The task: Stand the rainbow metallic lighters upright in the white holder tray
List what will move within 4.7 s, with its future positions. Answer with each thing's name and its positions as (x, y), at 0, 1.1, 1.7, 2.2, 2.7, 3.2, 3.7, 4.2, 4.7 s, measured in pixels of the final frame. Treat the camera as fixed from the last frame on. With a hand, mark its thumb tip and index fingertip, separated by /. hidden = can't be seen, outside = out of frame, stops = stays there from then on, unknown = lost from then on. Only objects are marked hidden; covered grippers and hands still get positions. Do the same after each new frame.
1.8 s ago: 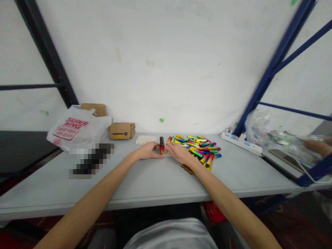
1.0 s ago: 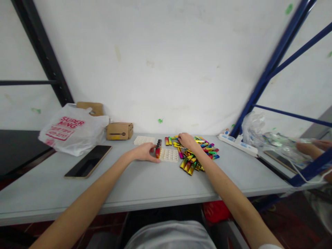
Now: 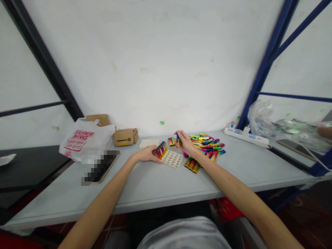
blue-gold metallic lighter: (178, 139) (179, 141) (171, 143) (170, 145) stops
right hand: (177, 132)/(175, 134) (177, 133)/(180, 144) (170, 140)/(171, 142) (167, 142)/(171, 142) (167, 146)/(173, 145) (166, 151)/(167, 147) (184, 143)/(186, 140) (183, 146)/(185, 143) (180, 138)/(181, 138)

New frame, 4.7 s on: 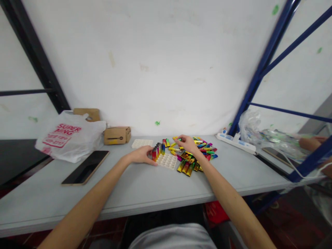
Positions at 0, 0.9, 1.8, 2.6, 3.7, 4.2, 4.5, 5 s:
green-gold metallic lighter: (179, 140) (174, 142) (169, 148) (163, 150) stops
right hand: (175, 140)/(176, 141) (170, 138)/(174, 147) (165, 144)/(167, 148) (160, 150)/(163, 149) (175, 144)/(175, 143) (174, 144)/(175, 145) (172, 141)/(173, 139) (174, 136)/(172, 137)

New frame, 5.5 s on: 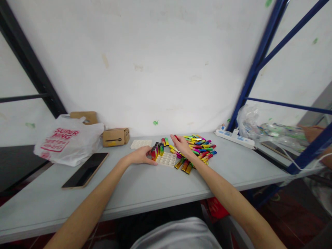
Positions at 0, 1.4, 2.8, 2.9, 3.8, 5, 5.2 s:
red-gold metallic lighter: (176, 139) (162, 150) (160, 153) stops
green-gold metallic lighter: (167, 141) (167, 141) (166, 143) (169, 145) (174, 144) (174, 137) (173, 141)
red-gold metallic lighter: (163, 142) (163, 142) (164, 143) (166, 143) (171, 147) (171, 149) (171, 149)
right hand: (171, 136)/(175, 143) (160, 150)/(165, 153) (165, 145)/(161, 140) (166, 146)/(164, 146) (173, 146)/(173, 145) (172, 134)/(172, 135) (173, 133)/(173, 143)

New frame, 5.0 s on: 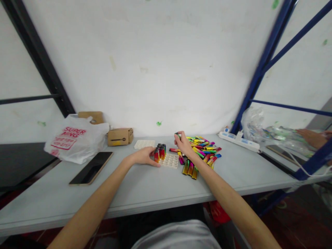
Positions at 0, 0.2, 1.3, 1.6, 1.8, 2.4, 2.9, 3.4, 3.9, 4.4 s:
green-gold metallic lighter: (177, 138) (176, 142) (167, 150) (164, 154) (162, 154) stops
blue-gold metallic lighter: hidden hidden hidden hidden hidden hidden (209, 139) (204, 140) (198, 136) (187, 137)
right hand: (175, 135)/(175, 136) (176, 134)/(176, 144) (166, 145)/(169, 145) (161, 156)/(166, 154) (160, 157)/(167, 157) (192, 138)/(193, 138) (207, 138)/(208, 139) (198, 141)/(204, 140) (195, 137)/(196, 136) (186, 135)/(187, 140)

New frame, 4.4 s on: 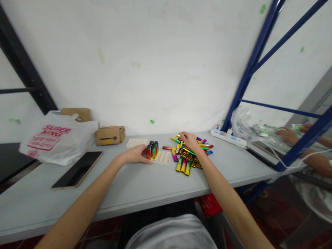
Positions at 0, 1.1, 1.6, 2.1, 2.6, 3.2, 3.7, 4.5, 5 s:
blue-gold metallic lighter: (180, 136) (175, 140) (168, 142) (160, 150) (155, 153) (155, 154) (152, 154) stops
right hand: (180, 134)/(180, 138) (171, 139)/(176, 145) (164, 142)/(166, 146) (158, 151)/(163, 155) (153, 155)/(157, 156) (154, 155)/(158, 155) (177, 138)/(179, 141) (183, 140)/(185, 141) (183, 137)/(184, 136)

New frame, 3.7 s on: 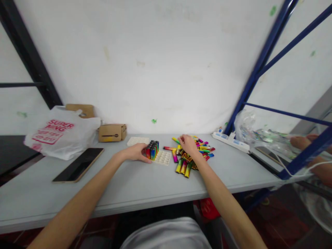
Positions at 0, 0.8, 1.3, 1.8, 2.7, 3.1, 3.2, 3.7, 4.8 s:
green-gold metallic lighter: hidden (186, 139) (185, 137) (173, 140) (166, 144) (164, 145) (163, 146) (162, 148) (161, 148)
right hand: (178, 138)/(180, 141) (184, 141)/(186, 142) (184, 138)/(185, 137) (172, 134)/(171, 143) (164, 144)/(164, 143) (162, 143)/(166, 142) (161, 143)/(166, 143) (159, 147)/(163, 145) (179, 141)/(176, 138)

